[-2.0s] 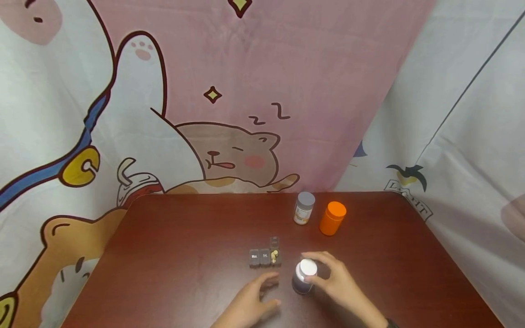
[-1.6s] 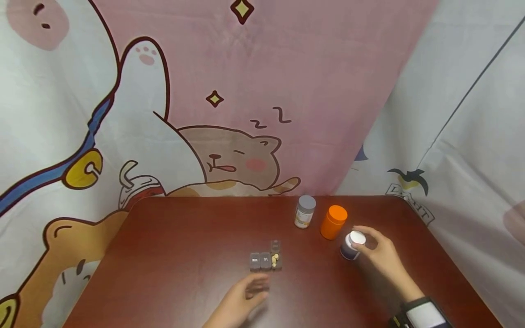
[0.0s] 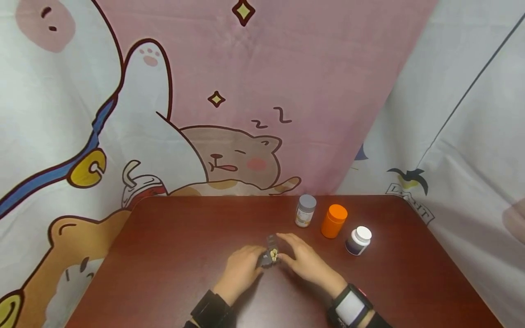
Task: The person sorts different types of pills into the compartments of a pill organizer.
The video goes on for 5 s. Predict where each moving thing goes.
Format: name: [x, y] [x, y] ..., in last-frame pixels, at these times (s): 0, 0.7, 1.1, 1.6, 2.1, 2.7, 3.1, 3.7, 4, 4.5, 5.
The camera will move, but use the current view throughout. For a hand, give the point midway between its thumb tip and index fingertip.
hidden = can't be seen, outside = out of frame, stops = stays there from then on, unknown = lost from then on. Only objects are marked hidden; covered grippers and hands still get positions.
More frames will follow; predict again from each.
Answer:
left hand: [262, 263] [260, 263] [260, 264] [259, 261] [256, 262] [256, 261] [256, 262] [256, 263] [256, 263] [256, 264] [249, 274]
right hand: [276, 248] [273, 270] [274, 276] [273, 276] [266, 269] [263, 264] [263, 260] [263, 256] [262, 240] [280, 238] [331, 213]

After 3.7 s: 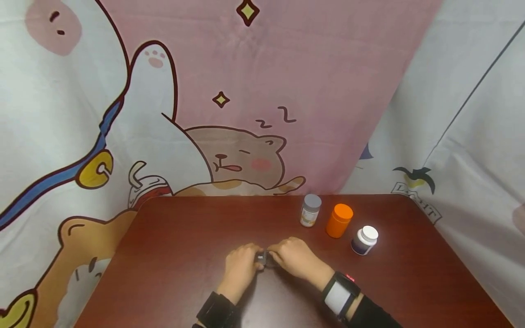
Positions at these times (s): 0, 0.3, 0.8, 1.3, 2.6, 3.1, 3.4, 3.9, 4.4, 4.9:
orange pill bottle: [338, 223] [338, 223] [338, 223] [337, 223] [299, 288] [284, 299] stops
orange bottle cap: [343, 212] [343, 212] [343, 212] [342, 211] [302, 279] [284, 292] stops
left hand: [262, 263] [261, 262] [261, 264] [255, 274] [281, 302] [287, 305] [290, 304] stops
right hand: [268, 256] [267, 239] [285, 237] [336, 213] [295, 284] [276, 297] [281, 298] stops

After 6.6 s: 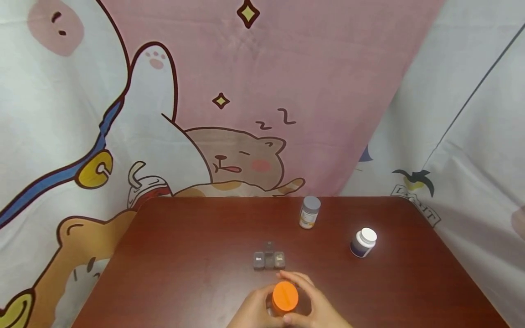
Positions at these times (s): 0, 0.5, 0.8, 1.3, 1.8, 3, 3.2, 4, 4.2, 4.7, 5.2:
orange pill bottle: [284, 303] [284, 304] [284, 303] [284, 303] [285, 302] [284, 303] [284, 303] [285, 303] [280, 301] [279, 290] [293, 254]
orange bottle cap: [285, 295] [286, 294] [285, 295] [285, 294] [286, 293] [364, 297] [366, 299] [369, 300] [369, 300] [369, 300] hidden
left hand: [292, 312] [292, 310] [291, 312] [292, 312] [292, 310] [291, 311] [291, 310] [256, 268] [257, 263] [263, 262] [263, 263]
right hand: [281, 299] [289, 306] [276, 300] [278, 300] [282, 298] [358, 300] [360, 305] [286, 306] [279, 307] [275, 293] [291, 256]

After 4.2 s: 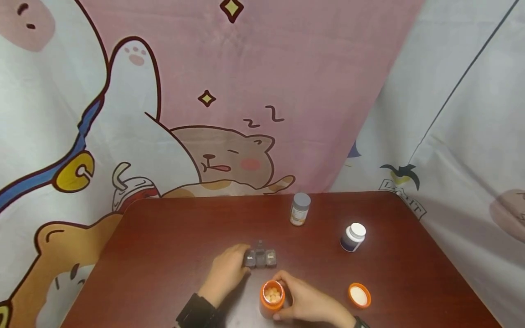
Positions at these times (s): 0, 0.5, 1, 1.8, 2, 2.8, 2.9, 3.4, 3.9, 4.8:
orange pill bottle: [272, 300] [270, 289] [284, 253] [277, 251] [277, 251] [274, 251] stops
right hand: [270, 306] [266, 292] [282, 255] [276, 253] [276, 252] [273, 253] stops

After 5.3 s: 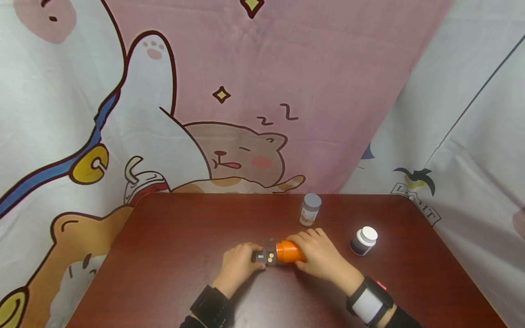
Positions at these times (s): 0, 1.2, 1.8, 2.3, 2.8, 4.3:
orange pill bottle: [291, 251] [289, 294] [288, 294] [288, 294] [287, 293] [289, 289]
orange bottle cap: hidden [369, 300] [369, 300] [367, 300] [368, 304] [291, 279]
left hand: [263, 262] [263, 261] [256, 269] [277, 296] [292, 297] [295, 294]
right hand: [291, 254] [284, 298] [304, 292] [354, 298] [362, 309] [293, 286]

